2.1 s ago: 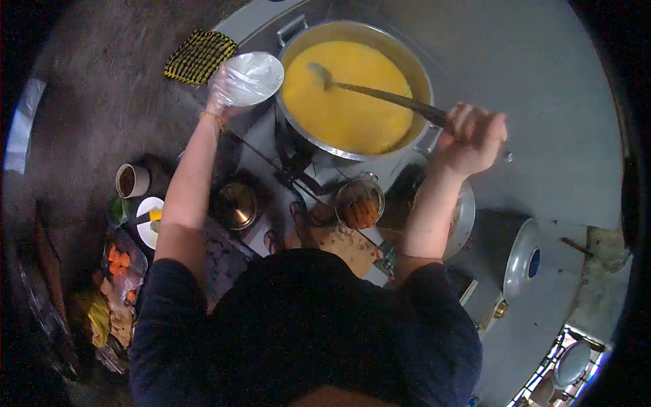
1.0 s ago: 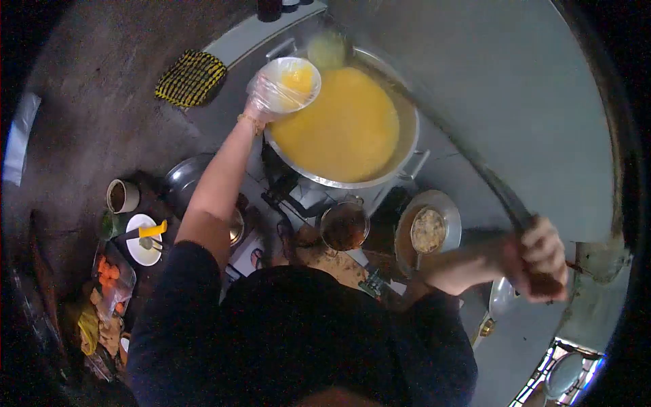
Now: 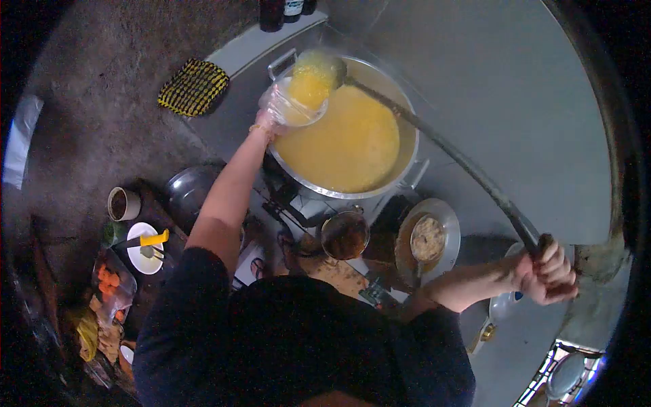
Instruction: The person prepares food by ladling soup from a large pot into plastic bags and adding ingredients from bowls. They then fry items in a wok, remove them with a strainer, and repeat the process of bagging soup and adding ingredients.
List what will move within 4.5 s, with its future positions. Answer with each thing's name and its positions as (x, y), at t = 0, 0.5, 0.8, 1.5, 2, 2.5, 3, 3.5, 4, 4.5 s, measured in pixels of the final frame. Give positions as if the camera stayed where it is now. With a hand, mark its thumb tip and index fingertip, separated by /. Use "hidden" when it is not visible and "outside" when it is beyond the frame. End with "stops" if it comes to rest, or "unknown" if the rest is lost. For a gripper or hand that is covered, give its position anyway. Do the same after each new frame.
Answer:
long metal ladle: (439, 140) (404, 145) (428, 136) (420, 120) (263, 143) (245, 142) stops
white bowl with floral pattern: (300, 100) (266, 100) (270, 113) (283, 112) (182, 269) (186, 327) (184, 314) (175, 314) stops
clear plastic bag: (295, 101) (262, 102) (266, 114) (279, 114) (179, 271) (182, 329) (178, 322) (157, 323) (158, 331) (164, 331)
left hand: (281, 83)/(301, 82) (236, 82)/(258, 85) (243, 94)/(261, 97) (256, 106)/(271, 98) (160, 267)/(169, 253) (172, 335)/(168, 316) (162, 322)/(177, 310) (165, 325)/(146, 327) (149, 336)/(143, 332) (168, 312)/(151, 314)
right hand: (576, 287)/(554, 284) (522, 161)/(503, 181) (565, 217)/(542, 233) (568, 203)/(546, 219) (204, 161)/(213, 151) (141, 333)/(145, 332) (163, 318)/(165, 312) (136, 317)/(140, 313) (167, 321)/(145, 320) (164, 329)/(163, 332)

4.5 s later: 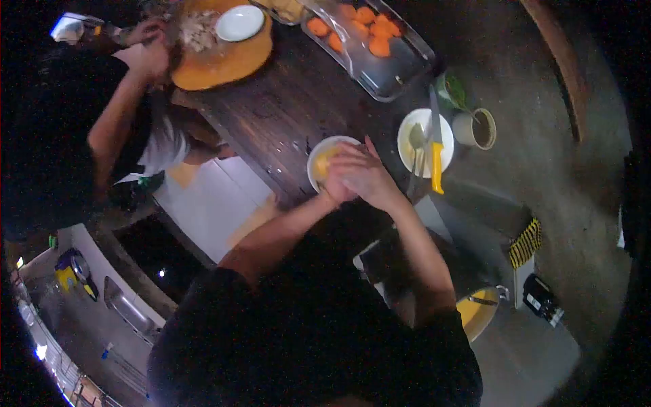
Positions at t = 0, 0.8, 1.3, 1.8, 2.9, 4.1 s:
clear plastic bag: (332, 164) (347, 159) (353, 157) (362, 165) (341, 174) (322, 98)
left hand: (364, 183)/(365, 150) (345, 158)/(349, 155) (359, 160)/(360, 162) (354, 177)/(354, 175) (335, 159)/(348, 166) (316, 69)/(326, 53)
right hand: (345, 177)/(337, 171) (420, 208)/(483, 91) (358, 153)/(369, 131) (379, 153)/(376, 161) (368, 169)/(375, 161) (340, 92)/(345, 87)

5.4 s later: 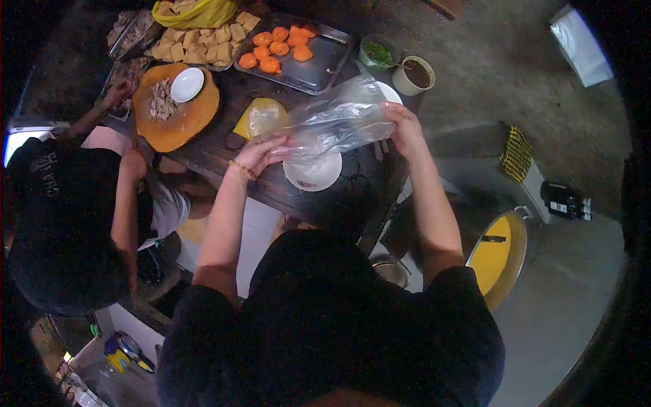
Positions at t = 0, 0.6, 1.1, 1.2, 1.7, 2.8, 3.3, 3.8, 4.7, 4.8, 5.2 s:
long metal ladle: (494, 239) (494, 239) (494, 239) (494, 239) (494, 239) (494, 239) (494, 239) (500, 238) (500, 316) (494, 327) (518, 289)
white bowl with floral pattern: (312, 164) (312, 164) (312, 164) (312, 163) (393, 158) (347, 126) (405, 139) (428, 153) (472, 162) (478, 164) (485, 170)
clear plastic bag: (334, 120) (288, 129) (277, 128) (273, 121) (349, 133) (376, 117) (452, 147) (472, 183) (500, 192) (504, 193) (510, 195)
left hand: (282, 135)/(290, 132) (290, 104)/(293, 104) (232, 133)/(239, 118) (234, 131)/(241, 107) (325, 141)/(340, 101) (339, 135)/(338, 127) (409, 131)/(403, 126) (451, 162)/(444, 153) (500, 165)/(490, 163) (505, 167)/(492, 165) (507, 172)/(496, 168)
right hand: (386, 108)/(381, 104) (294, 122)/(301, 129) (319, 124)/(331, 122) (320, 140)/(334, 134) (402, 183)/(424, 167) (375, 136)/(385, 122) (438, 157)/(452, 150) (511, 232)/(515, 236) (513, 361)/(507, 358) (507, 371)/(501, 369) (536, 315)/(531, 315)

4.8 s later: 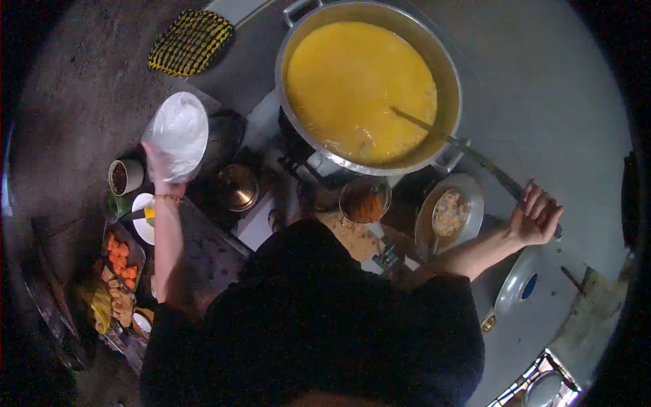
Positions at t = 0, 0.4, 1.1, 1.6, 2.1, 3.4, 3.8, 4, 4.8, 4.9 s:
long metal ladle: (463, 149) (397, 86) (412, 197) (488, 163) (514, 174) (502, 160) (451, 191) (454, 165) (525, 150) (532, 166)
white bowl with floral pattern: (178, 135) (191, 114) (231, 80) (268, 87) (328, 62) (328, 64) (307, 52) (274, 65) (329, 69) (325, 74)
clear plastic bag: (175, 140) (187, 116) (226, 80) (262, 85) (319, 61) (321, 64) (298, 54) (268, 65) (323, 70) (320, 75)
left hand: (149, 137)/(167, 129) (166, 114)/(180, 109) (199, 77)/(218, 77) (244, 70)/(252, 72) (302, 44)/(307, 46) (299, 40)/(313, 45) (266, 38)/(283, 43) (236, 48)/(252, 51) (302, 45)/(320, 45) (292, 51)/(313, 49)
right hand: (557, 200)/(540, 207) (485, 69)/(476, 81) (508, 312)/(482, 288) (593, 284)/(567, 294) (554, 398)/(547, 377) (565, 379)/(554, 362) (549, 312)/(527, 299) (574, 239)/(545, 252) (584, 348)/(567, 342) (588, 348)/(571, 342)

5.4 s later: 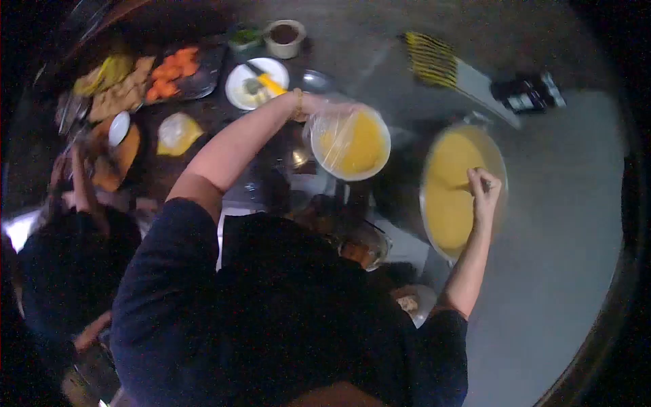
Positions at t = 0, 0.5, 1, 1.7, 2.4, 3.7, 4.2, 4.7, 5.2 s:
long metal ladle: (471, 184) (415, 147) (415, 147) (415, 147) (415, 147) (415, 147) hidden hidden hidden
white bowl with floral pattern: (350, 141) (213, 177) (204, 172) (202, 162) stops
clear plastic bag: (345, 138) (211, 174) (198, 171) (191, 151) (177, 167) (197, 164) (193, 165) (192, 172) (191, 164)
left hand: (358, 106)/(362, 110) (208, 149)/(226, 147) (186, 154)/(205, 165) (201, 156)/(182, 142) (180, 170)/(162, 159) (190, 169)/(197, 166) (184, 170)/(191, 164) (186, 172)/(196, 164) (198, 177)/(197, 169)
right hand: (470, 169)/(477, 185) (213, 124)/(206, 121) (197, 152)/(202, 150) (178, 125)/(184, 126) (184, 167)/(174, 168) (201, 167)/(209, 173) (198, 159)/(199, 155) (200, 163)/(192, 156) (180, 131)/(181, 127)

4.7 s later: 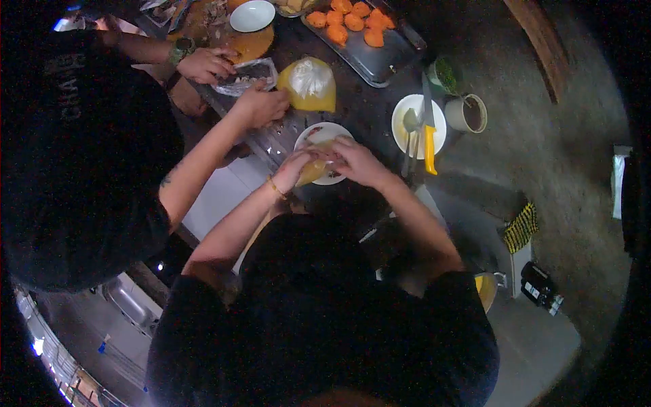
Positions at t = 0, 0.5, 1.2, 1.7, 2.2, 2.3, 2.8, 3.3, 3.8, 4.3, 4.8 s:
white bowl with floral pattern: (325, 153) (325, 153) (325, 153) (326, 158) (411, 193) (529, 225) (583, 57) (583, 72) stops
clear plastic bag: (308, 84) (308, 84) (308, 84) (282, 181) (118, 277) (107, 266) (86, 235) hidden hidden hidden hidden
clear plastic bag: (316, 163) (319, 150) (318, 143) (281, 212) (125, 283) (111, 275) (81, 247) hidden hidden hidden hidden
left hand: (312, 157)/(325, 157) (316, 171)/(320, 160) (327, 109)/(329, 101) (238, 192)/(244, 180) (91, 283)/(85, 271) (84, 278)/(78, 270) (55, 234)/(55, 225) (234, 172)/(243, 157) (158, 191)/(159, 189) (165, 258)/(166, 256) (206, 245)/(207, 240)
right hand: (333, 163)/(332, 149) (337, 105)/(338, 100) (342, 112)/(344, 107) (348, 157)/(351, 150) (449, 172)/(446, 144) (560, 205)/(567, 163) (598, 95)/(591, 83) (443, 260)/(453, 259) (266, 356)/(265, 351) (288, 361)/(287, 358) (290, 366)/(288, 366)

